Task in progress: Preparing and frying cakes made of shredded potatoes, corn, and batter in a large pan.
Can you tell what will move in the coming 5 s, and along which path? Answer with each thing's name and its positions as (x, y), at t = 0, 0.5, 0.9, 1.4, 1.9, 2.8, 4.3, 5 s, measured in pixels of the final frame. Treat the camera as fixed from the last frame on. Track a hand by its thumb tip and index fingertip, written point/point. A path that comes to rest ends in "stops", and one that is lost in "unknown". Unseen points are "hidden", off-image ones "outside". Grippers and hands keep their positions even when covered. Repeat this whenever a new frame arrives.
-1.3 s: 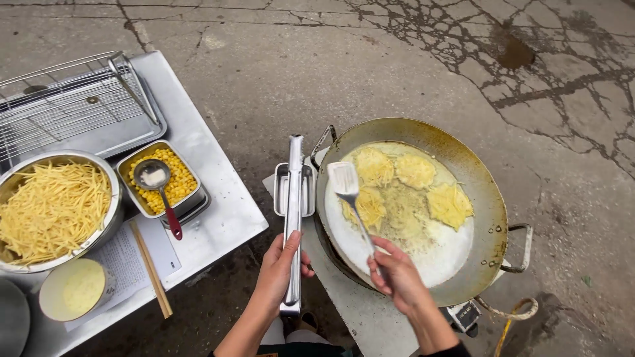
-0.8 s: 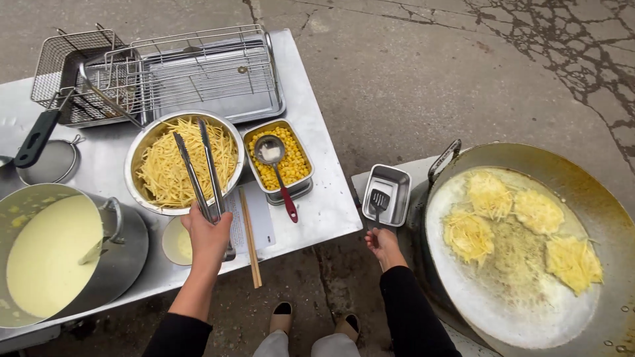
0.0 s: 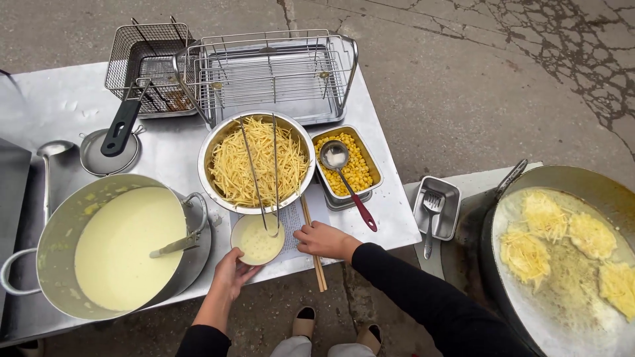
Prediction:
small patterned batter bowl: (258, 238) (256, 240) (256, 256) (404, 258) (614, 284) (617, 285) (615, 266) (626, 256)
pair of wooden chopsticks: (314, 244) (314, 251) (307, 281) (524, 300) outside outside outside outside
left hand: (243, 255)/(243, 251) (243, 262)/(244, 254) (244, 277)/(240, 268) (388, 272)/(375, 252) (614, 281)/(586, 263) (605, 303)/(629, 275) (606, 282)/(625, 255) (620, 274)/(633, 244)
right hand: (312, 244)/(305, 246) (308, 250)/(308, 253) (304, 272)/(306, 276) (495, 288)/(498, 292) outside outside outside outside/(630, 308)

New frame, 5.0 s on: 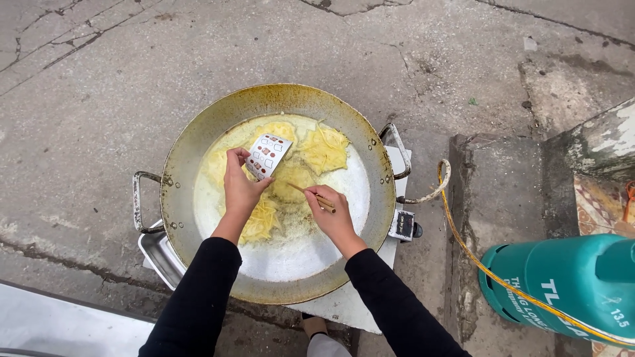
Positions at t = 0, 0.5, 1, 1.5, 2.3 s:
pair of wooden chopsticks: (313, 197) (307, 206) (297, 193) (300, 200) (314, 209)
right hand: (304, 194)/(301, 194) (301, 200)/(297, 202) (292, 188)/(290, 193) (297, 199)/(294, 202) (310, 207)/(306, 210)

